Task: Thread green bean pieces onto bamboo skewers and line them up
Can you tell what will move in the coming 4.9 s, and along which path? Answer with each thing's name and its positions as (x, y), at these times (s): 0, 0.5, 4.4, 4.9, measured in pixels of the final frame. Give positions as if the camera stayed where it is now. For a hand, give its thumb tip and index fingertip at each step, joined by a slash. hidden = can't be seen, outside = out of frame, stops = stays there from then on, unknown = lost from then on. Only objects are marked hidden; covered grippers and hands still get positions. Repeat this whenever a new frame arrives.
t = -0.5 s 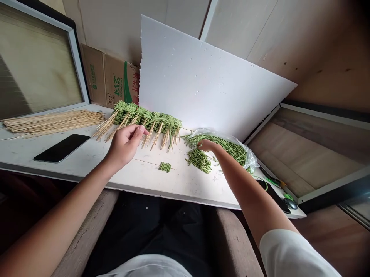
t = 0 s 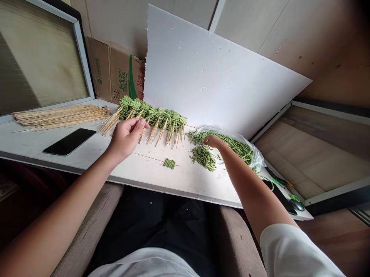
long green bean: hidden (158, 118) (157, 126) (156, 125)

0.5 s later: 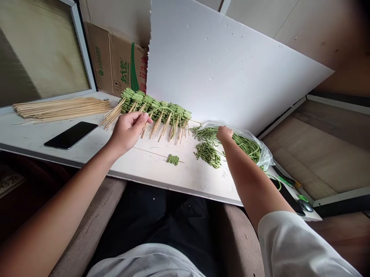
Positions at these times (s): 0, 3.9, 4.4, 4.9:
long green bean: (162, 112) (161, 121) (159, 119) (156, 117)
left hand: (149, 115)/(151, 124) (147, 125)/(148, 129) (146, 125)/(146, 130) (144, 121)/(145, 127)
right hand: (216, 134)/(219, 134) (244, 162)/(244, 160) unknown

